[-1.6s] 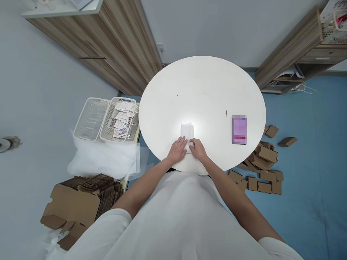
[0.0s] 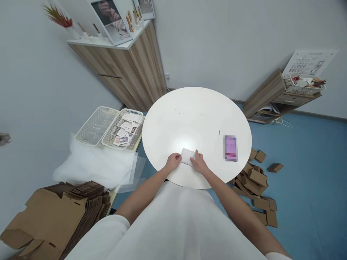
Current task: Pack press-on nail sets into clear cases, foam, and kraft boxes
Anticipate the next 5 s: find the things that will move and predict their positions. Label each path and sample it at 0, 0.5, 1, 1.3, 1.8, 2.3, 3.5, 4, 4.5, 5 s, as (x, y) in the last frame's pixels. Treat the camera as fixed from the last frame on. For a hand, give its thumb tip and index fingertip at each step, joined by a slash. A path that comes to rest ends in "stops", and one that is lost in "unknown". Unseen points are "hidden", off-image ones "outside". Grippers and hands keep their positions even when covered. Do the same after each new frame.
white foam-wrapped nail case: (188, 157) (188, 156) (185, 155) (166, 142) (152, 130) stops
flat kraft box blank: (47, 224) (47, 224) (47, 224) (47, 224) (47, 224) (47, 224) (47, 224) (47, 224) (47, 224) (58, 218)
left hand: (181, 157)/(181, 157) (182, 156)/(178, 155) (178, 154)/(178, 153) (159, 144)/(160, 142) (146, 135)/(146, 130) (145, 136)/(144, 129) (144, 163)/(145, 156) (71, 220)/(75, 205) (63, 244)/(60, 239) (66, 245)/(62, 239)
right hand: (192, 158)/(197, 151) (193, 161)/(193, 156) (188, 158)/(189, 154) (169, 145)/(170, 142) (154, 133)/(156, 129) (151, 134)/(157, 128) (155, 159)/(155, 155) (112, 188)/(111, 181) (81, 211)/(75, 207) (75, 204)/(76, 199)

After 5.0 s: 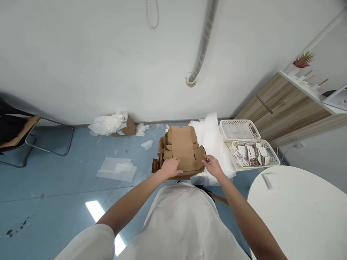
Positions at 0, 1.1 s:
left hand: (182, 172)/(180, 164) (180, 160)/(181, 163)

